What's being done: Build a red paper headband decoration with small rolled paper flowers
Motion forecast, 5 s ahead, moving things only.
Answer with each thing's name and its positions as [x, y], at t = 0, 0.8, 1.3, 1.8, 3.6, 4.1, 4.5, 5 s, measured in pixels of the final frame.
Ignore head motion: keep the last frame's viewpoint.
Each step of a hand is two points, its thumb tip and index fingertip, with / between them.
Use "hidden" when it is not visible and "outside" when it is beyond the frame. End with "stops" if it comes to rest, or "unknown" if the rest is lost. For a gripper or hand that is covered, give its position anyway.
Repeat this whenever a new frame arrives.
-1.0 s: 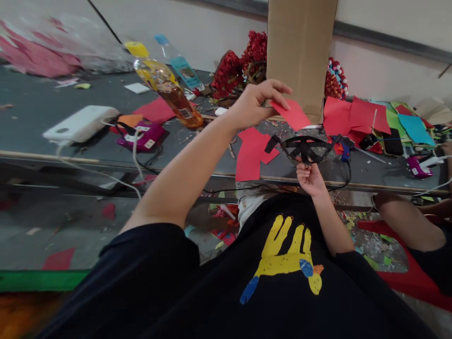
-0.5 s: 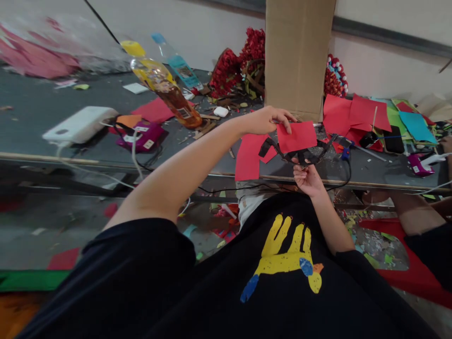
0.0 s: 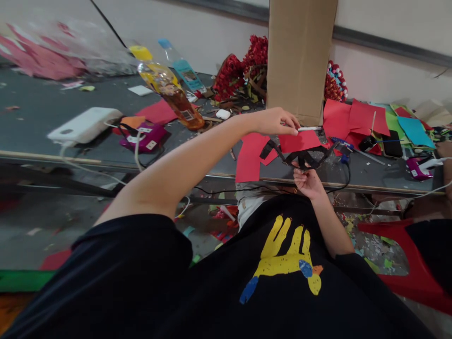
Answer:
small red paper rectangle: [299, 141] [298, 141] [302, 145] [296, 155] [293, 169] [290, 171] [302, 139] [281, 122]
black headband frame with red paper: [304, 156] [297, 160] [311, 155] [316, 154] [317, 163] [312, 166] [313, 159] [305, 132]
left hand: [294, 133]/[298, 138] [300, 144]/[312, 128] [304, 149]/[315, 130] [295, 151]/[295, 148] [300, 172]/[315, 155] [299, 170]/[327, 136] [302, 155]/[318, 112] [294, 127]/[286, 115]
right hand: [300, 163]/[297, 163] [296, 165]/[299, 168] [303, 169]/[303, 171] [308, 169]/[307, 165] unknown

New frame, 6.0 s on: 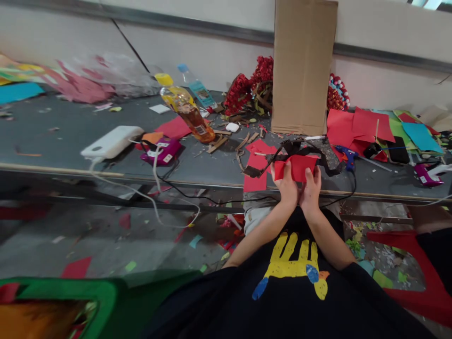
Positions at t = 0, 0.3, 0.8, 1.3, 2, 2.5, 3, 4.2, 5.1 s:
small red paper rectangle: [296, 168] [297, 168] [301, 168] [300, 172] [300, 176] [302, 179] [303, 179] [304, 181] [307, 186]
black headband frame with red paper: [298, 151] [298, 146] [299, 147] [299, 151] [298, 158] [302, 163] [302, 164] [302, 161] [305, 172]
left hand: [285, 162]/[284, 160] [287, 159]/[301, 164] [291, 165]/[295, 165] [290, 165]/[291, 165] [288, 171]/[285, 164] [291, 173]/[285, 167] [296, 175]/[286, 168] [292, 173]/[283, 164] [303, 182]/[290, 166]
right hand: [307, 168]/[311, 161] [290, 173]/[298, 166] [303, 168]/[305, 165] [304, 171]/[306, 166] [308, 172]/[316, 162] [306, 175]/[315, 163] [309, 176]/[313, 165] [314, 176]/[316, 168] [305, 182]/[318, 163]

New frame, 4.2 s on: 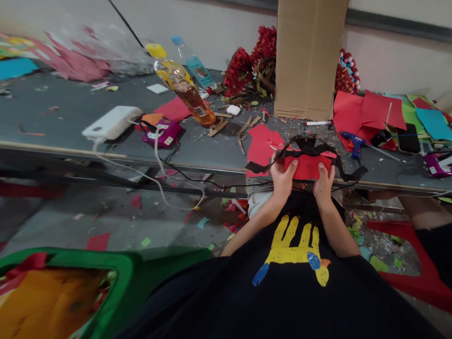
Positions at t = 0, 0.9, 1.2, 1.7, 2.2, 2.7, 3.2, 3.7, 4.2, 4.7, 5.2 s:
small red paper rectangle: [308, 168] [310, 172] [311, 171] [309, 165] [307, 163] [305, 161] [324, 152] [338, 168] [334, 168] [323, 164] [323, 165]
black headband frame with red paper: [307, 147] [310, 158] [310, 157] [309, 147] [308, 142] [307, 143] [320, 139] [337, 151] [331, 154] [317, 149] [316, 149]
left hand: [295, 158]/[287, 149] [307, 168]/[294, 152] [309, 167]/[289, 146] [302, 159]/[291, 146] [296, 155]/[287, 147] [304, 157]/[287, 145] [291, 150]/[293, 134] [309, 156]/[308, 145] [317, 160]/[319, 155] [304, 155]/[306, 150] [304, 157]/[306, 152]
right hand: [318, 163]/[321, 155] [309, 169]/[323, 149] [311, 167]/[323, 151] [313, 162]/[317, 156] [318, 160]/[321, 153] [308, 158]/[317, 149] [324, 152]/[311, 153] [321, 160]/[307, 155] [316, 161]/[301, 173] [327, 170]/[327, 165] [318, 170]/[320, 165]

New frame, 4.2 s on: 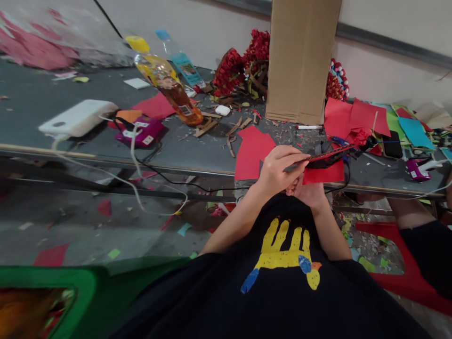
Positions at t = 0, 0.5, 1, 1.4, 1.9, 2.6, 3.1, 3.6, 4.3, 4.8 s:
small red paper rectangle: [324, 172] [314, 168] [313, 169] [312, 170] [315, 170] [361, 165] [352, 160] [322, 147] [351, 155] [330, 148]
black headband frame with red paper: [321, 158] [307, 153] [307, 153] [306, 154] [300, 152] [295, 145] [295, 145] [302, 143] stops
left hand: [307, 164]/[310, 160] [294, 159]/[297, 155] [295, 161]/[297, 156] [293, 160]/[294, 155] [284, 151]/[282, 149] [269, 140]/[269, 142] [269, 142]/[270, 143] [281, 150]/[280, 148] stops
right hand: [307, 165]/[292, 176] [317, 174]/[317, 169] [309, 174]/[311, 169] [312, 171]/[313, 172] [319, 170]/[319, 169] [367, 172]/[367, 166] [355, 169]/[348, 168] [322, 151]/[319, 138] [353, 171]/[344, 167] [331, 154]/[321, 146]

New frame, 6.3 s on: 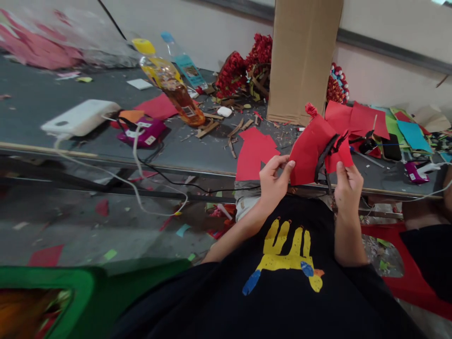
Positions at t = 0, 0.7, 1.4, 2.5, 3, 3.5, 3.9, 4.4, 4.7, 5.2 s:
small red paper rectangle: [340, 154] [324, 154] [330, 144] hidden [345, 152] [336, 156] [352, 145] [301, 150] [309, 145] [293, 157]
black headband frame with red paper: [314, 149] [310, 145] [314, 137] [317, 133] [299, 137] [299, 141] [301, 141] [301, 136] [298, 133] [300, 126]
left hand: [293, 161]/[293, 160] [292, 160]/[293, 158] [293, 151]/[293, 148] [287, 142]/[286, 138] [281, 137]/[281, 134] [284, 141]/[284, 138] [287, 143]/[287, 140] [284, 140]/[285, 136] [283, 138]/[284, 134] [281, 133]/[283, 129]
right hand: [340, 163]/[330, 165] [333, 169]/[313, 152] [342, 156]/[321, 146] unknown

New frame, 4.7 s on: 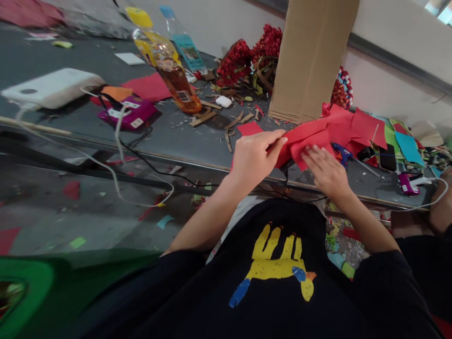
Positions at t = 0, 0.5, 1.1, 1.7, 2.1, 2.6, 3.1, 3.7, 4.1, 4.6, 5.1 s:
small red paper rectangle: [311, 149] [293, 160] [327, 160] [321, 160] [320, 162] [307, 167] [311, 169] [351, 150] [362, 151] [336, 149] [342, 139]
black headband frame with red paper: [302, 136] [305, 130] [307, 132] [310, 143] [311, 140] [308, 133] [295, 121] [288, 124] [299, 133] [304, 135] [304, 129]
left hand: [286, 139]/[287, 135] [285, 135]/[286, 130] [280, 135]/[279, 130] [288, 150]/[290, 144] [289, 147]/[290, 142] [286, 140]/[286, 135] [266, 129]/[263, 122] [255, 125]/[255, 122] [269, 133]/[269, 134] [279, 138]/[278, 136] [277, 148]/[272, 141]
right hand: [314, 168]/[297, 156] [293, 181]/[277, 173] [334, 164]/[335, 158] [326, 157]/[331, 151] [322, 160]/[324, 152] [311, 163]/[311, 150] [319, 166]/[320, 159] [359, 154]/[357, 152] [372, 158]/[364, 161] [338, 155]/[336, 153] [344, 153]/[339, 162]

